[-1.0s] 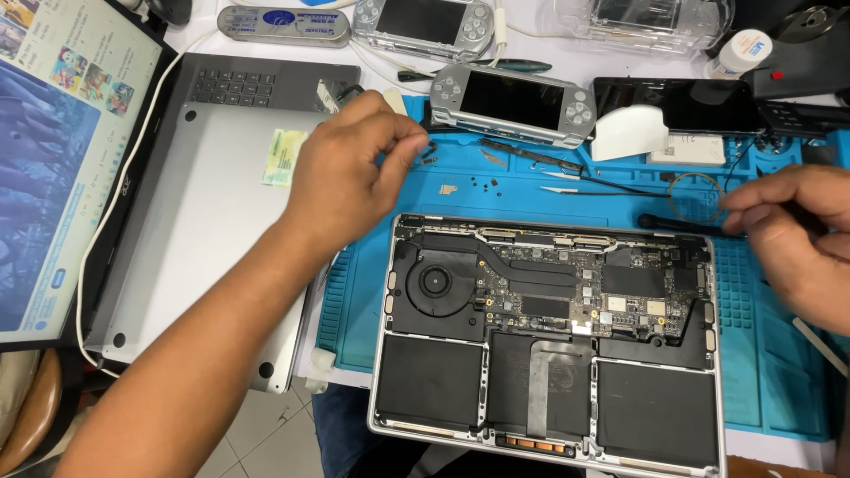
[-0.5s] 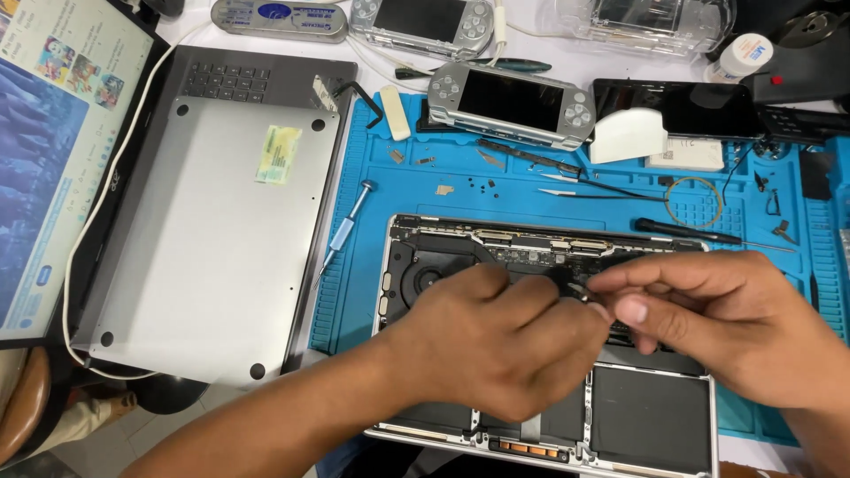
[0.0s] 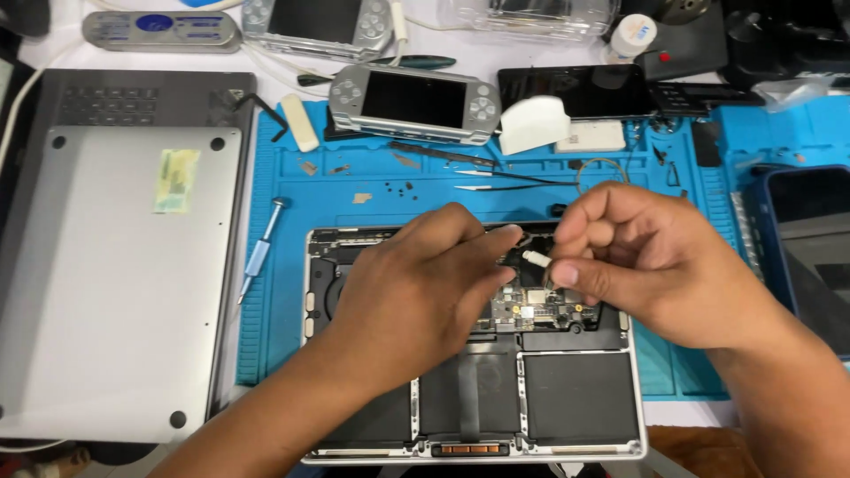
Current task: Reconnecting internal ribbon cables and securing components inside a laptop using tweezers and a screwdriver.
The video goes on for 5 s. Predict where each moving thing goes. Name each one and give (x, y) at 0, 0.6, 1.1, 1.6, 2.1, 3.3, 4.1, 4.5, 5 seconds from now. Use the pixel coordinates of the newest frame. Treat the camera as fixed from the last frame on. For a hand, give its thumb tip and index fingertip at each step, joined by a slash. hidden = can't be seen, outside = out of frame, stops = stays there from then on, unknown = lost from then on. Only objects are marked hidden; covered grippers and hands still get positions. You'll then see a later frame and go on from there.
black precision screwdriver: (559, 210) (559, 210) (559, 210) (559, 210) (559, 210) (559, 210) (619, 206) (643, 87) (459, 56)
small silver metal bracket: (537, 259) (542, 277) (633, 220) (627, 220) (602, 244) stops
left hand: (507, 277)/(514, 243) (523, 285)/(526, 270) (516, 286)/(526, 238) (575, 301)/(588, 241) (547, 274)/(580, 234) (565, 290)/(597, 242) (534, 409)/(567, 361) (305, 324)/(327, 299) (284, 316)/(301, 296)
right hand: (558, 273)/(556, 246) (567, 326)/(569, 279) (659, 254)/(664, 217) (650, 256)/(649, 220) (630, 278)/(632, 238) (693, 258)/(677, 245) (646, 214)/(628, 206) (637, 129)/(639, 67) (464, 67)/outside

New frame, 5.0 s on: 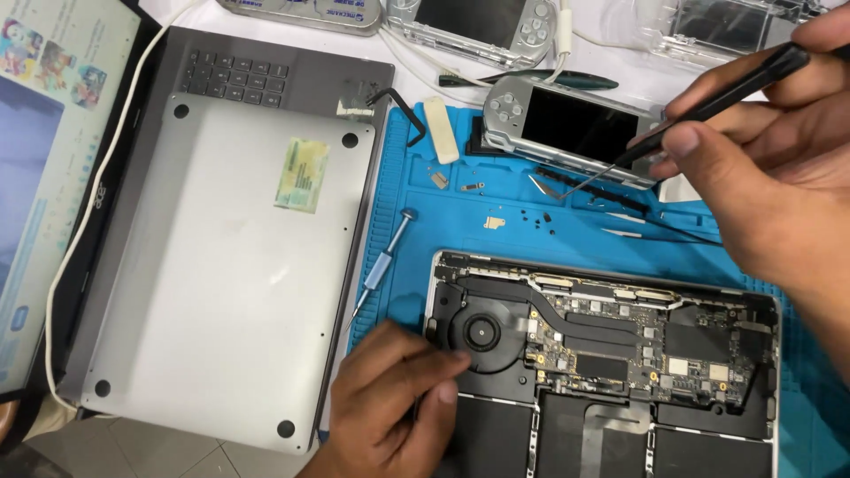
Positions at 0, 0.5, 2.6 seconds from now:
black precision screwdriver: (697, 113) (606, 123) (806, 188)
left hand: (451, 381)/(463, 355) (444, 361)/(465, 351) (449, 411)/(463, 372)
right hand: (684, 121)/(782, 50) (602, 144)/(682, 75) outside/(805, 227)

